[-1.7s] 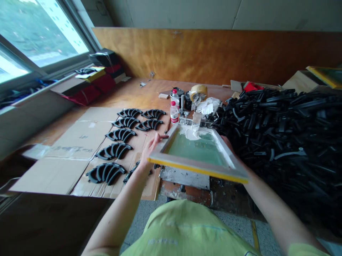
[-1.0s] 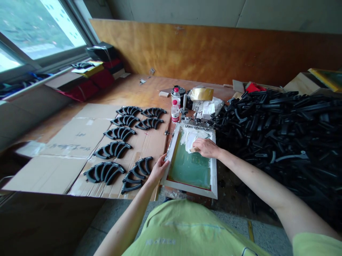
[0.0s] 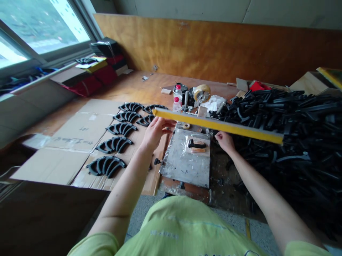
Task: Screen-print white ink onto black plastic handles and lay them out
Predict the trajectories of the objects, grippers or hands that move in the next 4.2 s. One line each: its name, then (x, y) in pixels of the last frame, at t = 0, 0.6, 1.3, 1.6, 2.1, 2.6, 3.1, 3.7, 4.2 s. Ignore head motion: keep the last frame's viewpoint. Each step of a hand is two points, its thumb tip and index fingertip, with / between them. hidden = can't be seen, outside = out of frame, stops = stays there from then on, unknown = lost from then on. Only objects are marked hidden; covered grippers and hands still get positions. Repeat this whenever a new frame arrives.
screen-printing frame with yellow edge: (211, 124) (218, 125) stops
bunch of black plastic handles: (135, 169) (135, 169) (130, 167) (130, 164) (146, 133) (146, 129) (149, 132) stops
black plastic handle: (197, 145) (197, 145) (197, 145) (197, 145) (197, 145) (197, 145) (196, 145) (179, 151) (169, 151)
left hand: (164, 115)/(171, 117) (148, 176)/(146, 172) (140, 174)/(138, 173) (140, 171)/(139, 171) (150, 139)/(149, 139) (147, 137)/(145, 133) (169, 158)/(172, 158) (182, 153)/(182, 156) (172, 154)/(172, 159)
right hand: (216, 135)/(215, 135) (167, 161)/(165, 158) (146, 165)/(148, 161) (144, 167)/(147, 164) (154, 140)/(158, 139) (157, 141)/(156, 136) (201, 147)/(198, 144) (214, 152)/(212, 149) (224, 152)/(224, 152)

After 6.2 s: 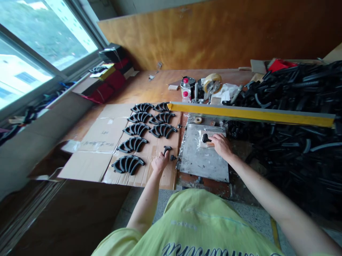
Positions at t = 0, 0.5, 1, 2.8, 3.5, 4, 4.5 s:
screen-printing frame with yellow edge: (240, 114) (240, 114) (217, 142) (221, 132) (222, 114) (222, 114) (213, 145)
black plastic handle: (208, 139) (205, 139) hidden hidden (159, 147) (162, 155) (162, 155)
left hand: (167, 153)/(162, 157) (162, 128)/(168, 132) (178, 128)/(186, 131) (176, 120)/(183, 120) (166, 148)/(167, 155) (171, 135)/(172, 139) (177, 133)/(184, 133)
right hand: (213, 141)/(207, 139) (204, 145)/(200, 136) (243, 128)/(239, 125) (240, 117)/(238, 117) (236, 149)/(237, 152) (216, 141)/(212, 138) (236, 129)/(232, 129)

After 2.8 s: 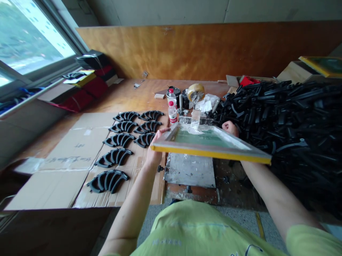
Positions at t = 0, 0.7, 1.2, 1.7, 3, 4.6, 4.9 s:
screen-printing frame with yellow edge: (204, 141) (205, 123) (205, 123) (199, 153) (197, 161) (207, 123) (207, 123)
black plastic handle: hidden (144, 159) (148, 166) stops
black plastic handle: hidden hidden (198, 145) hidden hidden (141, 169) (143, 169)
left hand: (161, 131)/(169, 130) (152, 159)/(154, 166) (158, 145)/(159, 149) (163, 144)/(171, 143) (170, 155)/(171, 151) (143, 168)/(143, 179) (146, 169)/(143, 178)
right hand: (221, 125)/(219, 125) (220, 155)/(221, 157) (202, 148)/(198, 146) (219, 137)/(215, 136) (198, 127)/(195, 117) (199, 148)/(196, 146) (195, 147)/(192, 145)

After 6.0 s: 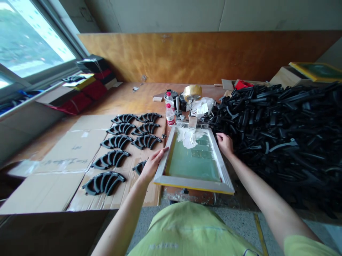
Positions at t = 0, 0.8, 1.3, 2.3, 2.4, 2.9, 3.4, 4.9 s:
screen-printing frame with yellow edge: (193, 158) (190, 160) (192, 152) (201, 126) (201, 126) (201, 126) (195, 150) (191, 159)
small wooden squeegee: (192, 123) (191, 143) (191, 124) (192, 116) (192, 116) (192, 116) (192, 116) (192, 123)
left hand: (164, 151)/(168, 148) (169, 160)/(168, 155) unknown
right hand: (215, 135)/(212, 132) (192, 146)/(191, 147) (198, 124)/(197, 116) (226, 143)/(223, 141) (233, 145)/(229, 142) (196, 149)/(192, 147) unknown

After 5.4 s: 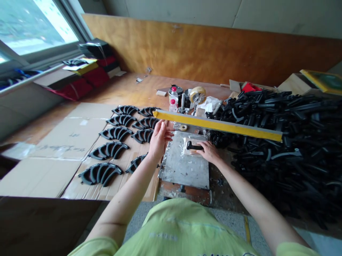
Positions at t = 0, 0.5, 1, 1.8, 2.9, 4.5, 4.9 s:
black plastic handle: (149, 160) (149, 160) (147, 157) (148, 154) (145, 149) (154, 150) (154, 150)
black plastic handle: (144, 162) (144, 162) (141, 161) (142, 157) (137, 151) (149, 153) (149, 153)
black plastic handle: (136, 164) (136, 164) (136, 164) (136, 163) (135, 152) (142, 154) (142, 154)
black plastic handle: (131, 169) (131, 169) (131, 169) (130, 168) (130, 154) (135, 156) (135, 156)
black plastic handle: (194, 147) (151, 170) (124, 182) (121, 175) (123, 158) (129, 159) (129, 159)
left hand: (165, 125)/(170, 123) (148, 167)/(154, 174) (132, 179)/(134, 183) (138, 171)/(136, 169) (138, 159)/(136, 155) (157, 164)/(158, 156) (168, 163)/(167, 156)
right hand: (200, 149)/(199, 144) (157, 172)/(156, 167) (143, 167)/(145, 163) (145, 164)/(147, 160) (148, 151)/(148, 147) (232, 152)/(228, 151) (193, 149)/(187, 146)

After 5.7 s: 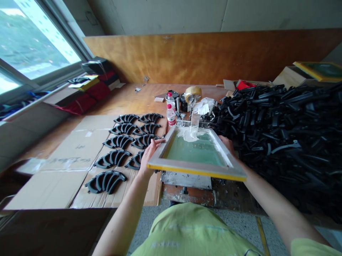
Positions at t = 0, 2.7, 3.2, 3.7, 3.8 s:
screen-printing frame with yellow edge: (195, 151) (198, 125) (198, 125) (191, 154) (187, 159)
right hand: (213, 141)/(212, 142) (229, 143)/(229, 146) (204, 149)/(202, 146) (215, 139)/(211, 135) (215, 134)/(212, 129)

